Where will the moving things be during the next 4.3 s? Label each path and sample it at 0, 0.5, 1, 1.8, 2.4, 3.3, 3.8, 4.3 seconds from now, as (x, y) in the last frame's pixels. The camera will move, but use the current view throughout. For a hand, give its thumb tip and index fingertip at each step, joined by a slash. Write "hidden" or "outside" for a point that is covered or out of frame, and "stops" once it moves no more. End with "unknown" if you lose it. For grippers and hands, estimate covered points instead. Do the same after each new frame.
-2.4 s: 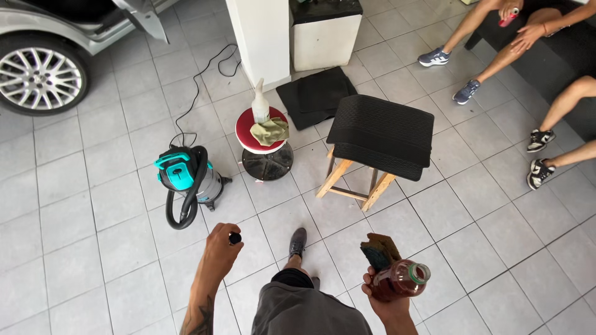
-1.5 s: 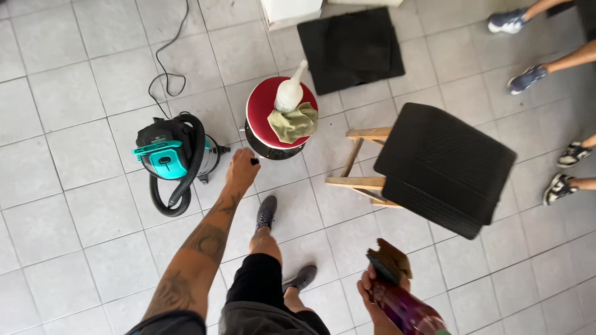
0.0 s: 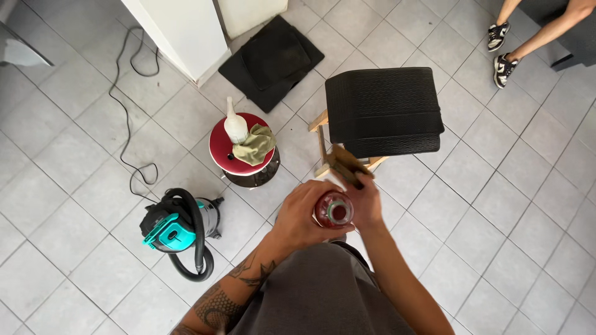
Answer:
clear bottle of purple liquid: (332, 210) (389, 229) (432, 241) (435, 237) (449, 216) (387, 95) (390, 85) (387, 86)
brown and black sponge: (347, 166) (445, 220) (494, 241) (480, 213) (509, 217) (450, 158) (436, 116) (397, 79)
large black textured rubber car mat: (384, 110) (384, 110) (384, 110) (384, 110) (384, 110) (384, 110) (387, 96) (403, 76)
left hand: (353, 235)/(341, 194) (403, 258)/(394, 211) (447, 269)/(434, 224) (470, 257)/(445, 219) (456, 242)/(448, 208) (396, 111)/(393, 86) (396, 99)/(393, 79) (399, 96)/(391, 85)
right hand: (359, 182)/(338, 173) (429, 238)/(468, 209) (493, 250)/(499, 224) (483, 212)/(473, 193) (517, 210)/(505, 205) (458, 160)/(457, 154) (436, 120)/(443, 114) (401, 87)/(399, 81)

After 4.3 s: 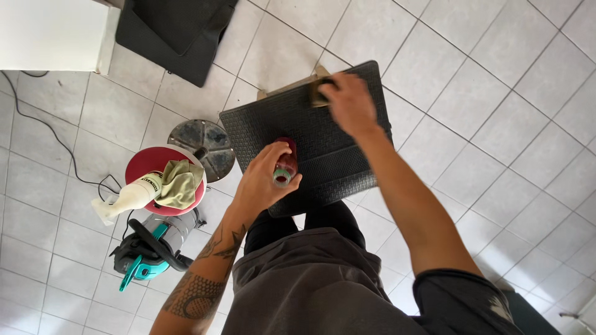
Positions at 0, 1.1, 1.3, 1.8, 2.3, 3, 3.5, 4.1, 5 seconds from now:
brown and black sponge: (322, 91) (323, 109) (369, 104) (308, 126) (328, 102) (329, 90) (310, 132) (359, 133) (371, 138)
right hand: (331, 102)/(325, 96) (330, 120)/(327, 106) (371, 110)/(377, 97) (316, 144)/(310, 128) (331, 114)/(332, 101) (335, 101)/(330, 87) (313, 139)/(317, 134) (362, 147)/(359, 140) (374, 152)/(374, 145)

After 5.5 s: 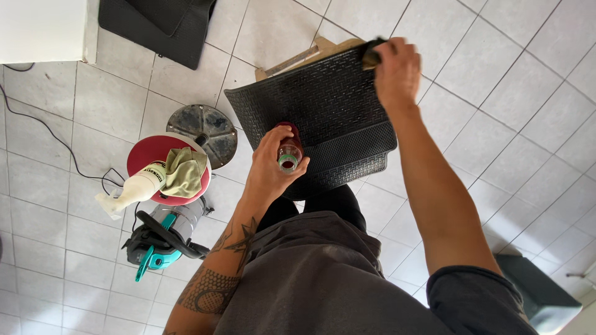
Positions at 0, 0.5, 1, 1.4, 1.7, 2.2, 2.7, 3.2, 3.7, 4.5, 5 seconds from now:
clear bottle of purple liquid: (289, 149) (289, 150) (277, 148) (273, 153) (284, 145) (295, 146) stops
brown and black sponge: (372, 54) (362, 61) (380, 115) (381, 95) (366, 59) (346, 120) (365, 89) (342, 111) (331, 149) (371, 126) (359, 91)
large black textured rubber car mat: (313, 119) (313, 119) (314, 121) (315, 116) (309, 103) (305, 100) stops
left hand: (309, 166)/(293, 137) (309, 164)/(292, 140) (297, 164)/(282, 138) (292, 166)/(276, 141) (305, 161)/(289, 135) (316, 163)/(303, 138) (316, 160)/(303, 134) stops
right hand: (382, 68)/(377, 53) (371, 74)/(365, 61) (378, 123)/(381, 109) (383, 101)/(385, 87) (368, 62)/(368, 52) (352, 132)/(351, 116) (371, 104)/(369, 89) (342, 127)/(342, 113) (338, 164)/(333, 157) (380, 137)/(374, 128) (369, 107)/(364, 92)

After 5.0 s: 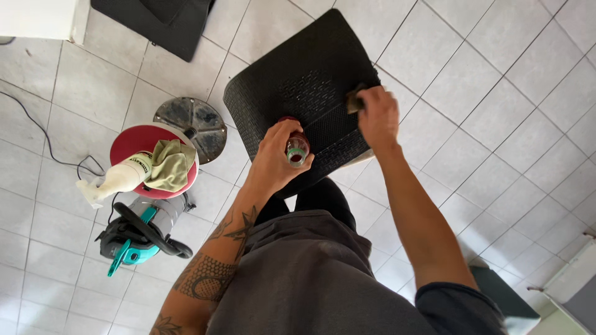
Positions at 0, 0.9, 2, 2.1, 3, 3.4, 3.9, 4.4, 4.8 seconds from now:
clear bottle of purple liquid: (296, 145) (290, 156) (292, 146) (291, 145) (285, 148) (248, 174) (220, 202) (199, 254) (254, 307)
brown and black sponge: (355, 100) (362, 131) (375, 105) (357, 95) (376, 109) (400, 154) (391, 138) (329, 183) (294, 211)
large black textured rubber car mat: (304, 100) (300, 119) (304, 103) (306, 104) (304, 115) (321, 141) (315, 120) (315, 129) (315, 129)
left hand: (314, 162)/(302, 134) (307, 170)/(295, 147) (310, 163)/(299, 136) (310, 163)/(297, 136) (302, 163)/(293, 137) (265, 190)/(256, 163) (241, 220)/(230, 190) (217, 274)/(210, 245) (272, 328)/(266, 298)
right hand: (364, 116)/(360, 101) (358, 138)/(366, 128) (373, 122)/(382, 107) (355, 110)/(362, 95) (376, 116)/(381, 102) (398, 156)/(411, 149) (388, 141)/(401, 132) (330, 184)/(336, 174) (301, 210)/(287, 202)

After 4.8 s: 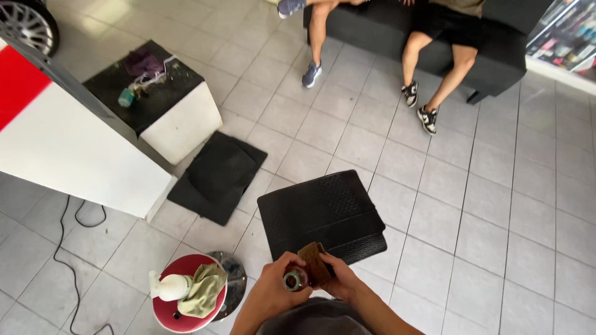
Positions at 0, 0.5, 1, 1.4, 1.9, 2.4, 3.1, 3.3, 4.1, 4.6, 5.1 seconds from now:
clear bottle of purple liquid: (295, 278) (369, 328) outside outside outside outside (300, 334) (312, 314) (303, 208) (306, 208) (309, 207)
brown and black sponge: (315, 262) (365, 293) (390, 318) outside outside outside (387, 249) (382, 233) (375, 218) (319, 236) (318, 248)
left hand: (310, 295)/(303, 273) outside/(367, 308) outside outside outside outside outside/(300, 322) (329, 329)/(311, 302) (313, 217)/(301, 198) (315, 218)/(309, 200) (315, 215)/(309, 198)
right hand: (319, 259)/(309, 258) (369, 295)/(359, 288) (397, 324)/(394, 298) outside outside outside (384, 250)/(385, 244) (379, 232)/(381, 227) (376, 223)/(379, 211) (317, 242)/(318, 232) (307, 258)/(303, 245)

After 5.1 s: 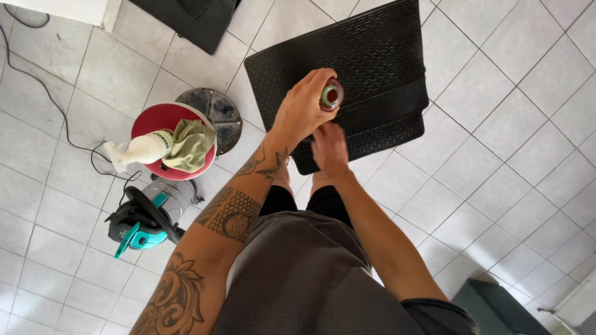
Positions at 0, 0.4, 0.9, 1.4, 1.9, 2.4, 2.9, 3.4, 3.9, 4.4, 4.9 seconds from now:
clear bottle of purple liquid: (331, 95) (330, 95) (329, 95) (329, 95) (328, 96) (311, 134) (318, 136) stops
brown and black sponge: (328, 137) (324, 147) (322, 153) (345, 147) (370, 105) (363, 95) (308, 82) (317, 66) (345, 30) (388, 20) (424, 103)
large black textured rubber car mat: (340, 84) (340, 84) (340, 84) (340, 84) (340, 84) (340, 84) (340, 84) (340, 84) (340, 84) (340, 84) (339, 104)
left hand: (338, 111)/(336, 81) (339, 114)/(335, 83) (338, 114)/(335, 85) (337, 113)/(335, 86) (337, 113)/(335, 85) (322, 150)/(317, 119) (324, 152)/(326, 123) stops
right hand: (313, 144)/(310, 131) (326, 155)/(323, 149) (325, 170)/(322, 159) (348, 160)/(347, 147) (375, 115)/(376, 101) (367, 108)/(371, 94) (311, 97)/(309, 84) (319, 79)/(319, 65) (353, 43)/(351, 27) (390, 32)/(393, 16) (415, 103)/(434, 94)

